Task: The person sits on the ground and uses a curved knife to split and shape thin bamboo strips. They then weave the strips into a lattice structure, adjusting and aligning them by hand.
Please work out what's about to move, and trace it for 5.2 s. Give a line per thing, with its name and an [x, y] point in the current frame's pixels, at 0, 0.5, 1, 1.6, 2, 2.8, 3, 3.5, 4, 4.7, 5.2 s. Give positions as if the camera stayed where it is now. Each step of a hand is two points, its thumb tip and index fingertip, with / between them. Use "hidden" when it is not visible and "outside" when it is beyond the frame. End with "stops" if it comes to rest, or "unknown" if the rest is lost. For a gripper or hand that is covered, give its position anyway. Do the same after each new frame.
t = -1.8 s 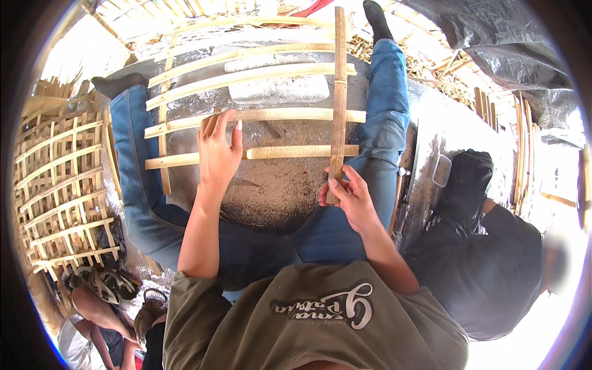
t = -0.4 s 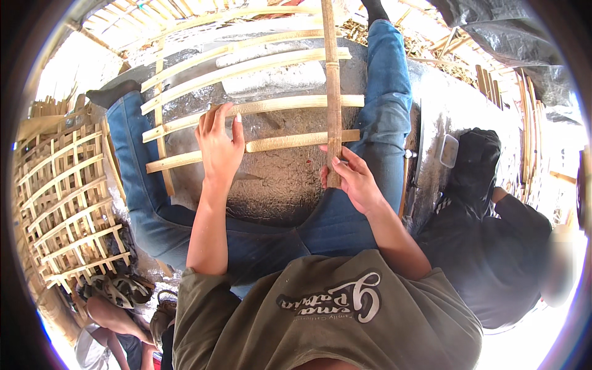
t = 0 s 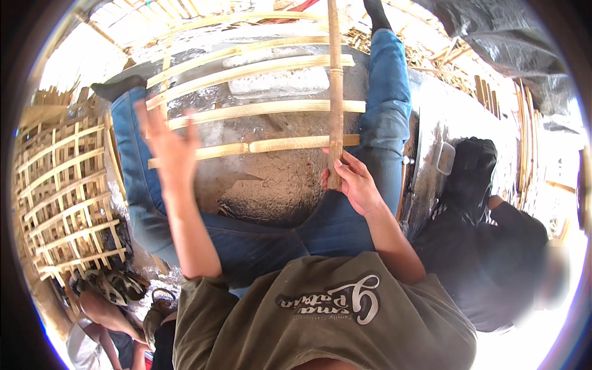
short bamboo cross strip: [337, 91] [335, 84] [364, 72] [375, 67] [369, 79] [352, 84] [350, 85] [346, 84] [342, 73] stops
long bamboo strip with central node: [250, 147] [250, 147] [250, 147] [246, 151] [247, 150] [249, 149] [250, 149] [248, 148] [240, 154] [237, 160] [234, 163]
left hand: [186, 117]/[151, 105] [139, 172]/[126, 176] [213, 134]/[196, 112] [310, 105]/[303, 88] [301, 112]/[295, 98] [303, 104]/[295, 95] [303, 103]/[295, 95] [303, 104]/[294, 96] [300, 50]/[292, 39] [301, 16]/[284, 11] [300, 11]/[280, 8]
right hand: [336, 161]/[325, 150] [337, 161]/[327, 148] [367, 165]/[358, 140] [388, 122]/[381, 112] [380, 133]/[379, 121] [378, 125]/[359, 118] [378, 124]/[358, 116] [358, 126]/[354, 115] [356, 132]/[354, 118] [357, 143]/[356, 128] [354, 150]/[354, 134]

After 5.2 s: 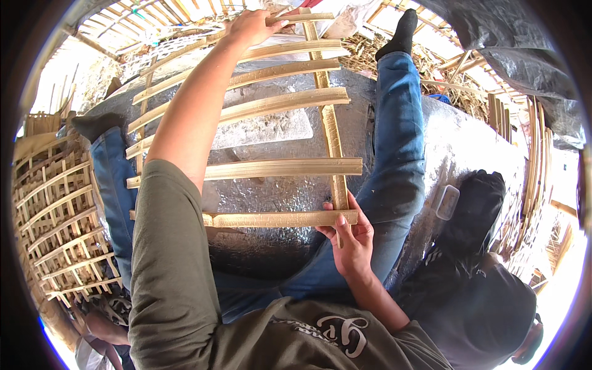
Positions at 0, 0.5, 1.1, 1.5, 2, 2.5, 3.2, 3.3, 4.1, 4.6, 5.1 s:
short bamboo cross strip: [328, 115] [338, 115] [335, 116] [332, 117] [330, 117] [332, 117] [332, 117] [332, 117] [331, 121] [332, 131] [336, 133]
long pale bamboo strip: [239, 56] [239, 56] [228, 58] stops
left hand: [288, 24]/[266, 21] [280, 23]/[265, 1] [306, 54]/[293, 39] [310, 44]/[291, 33] [302, 44]/[290, 30] [306, 44]/[294, 40] [302, 47]/[290, 26] [304, 45]/[294, 29] [309, 147]/[304, 142] [308, 149]/[303, 143] [314, 193]/[315, 172]

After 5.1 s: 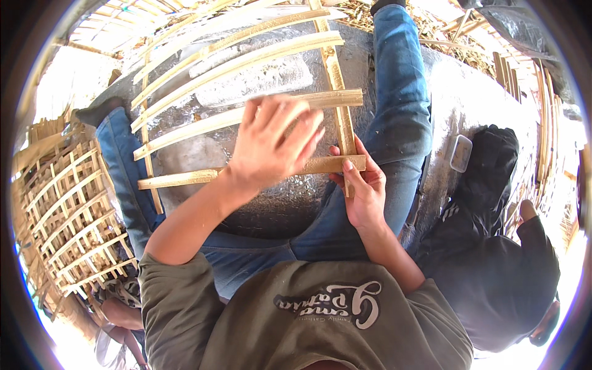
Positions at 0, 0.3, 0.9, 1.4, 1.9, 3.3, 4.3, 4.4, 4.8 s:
left hand: [316, 131]/[315, 107] [314, 168]/[311, 145] [316, 177]/[313, 153] [318, 166]/[311, 128] [317, 149]/[300, 102] stops
right hand: [346, 162]/[351, 136] [346, 159]/[353, 132] [349, 156]/[352, 132] [348, 155]/[350, 131] [349, 157]/[352, 131] [347, 158]/[351, 127] [352, 126]/[342, 110] [351, 118]/[340, 109] [347, 99]/[331, 109]

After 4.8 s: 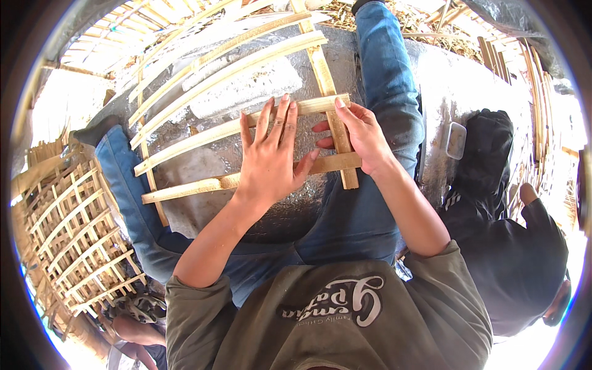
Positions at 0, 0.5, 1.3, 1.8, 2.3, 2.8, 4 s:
long pale bamboo strip: [221, 75] [221, 75] [222, 86] [223, 91] stops
long narrow bamboo strip: [203, 60] [203, 60] [203, 60] [203, 60] [205, 59] [207, 60] [282, 23]
left hand: [311, 149]/[292, 106] [304, 111]/[281, 69] [286, 69]/[279, 54] [294, 67]/[281, 47] [290, 26]/[266, 2] [287, 19]/[267, 8] outside
right hand: [337, 98]/[323, 109] [336, 100]/[320, 109] [334, 101]/[319, 109] [335, 100]/[319, 109] [334, 103]/[317, 110] [333, 103]/[318, 113] [331, 110]/[318, 121]

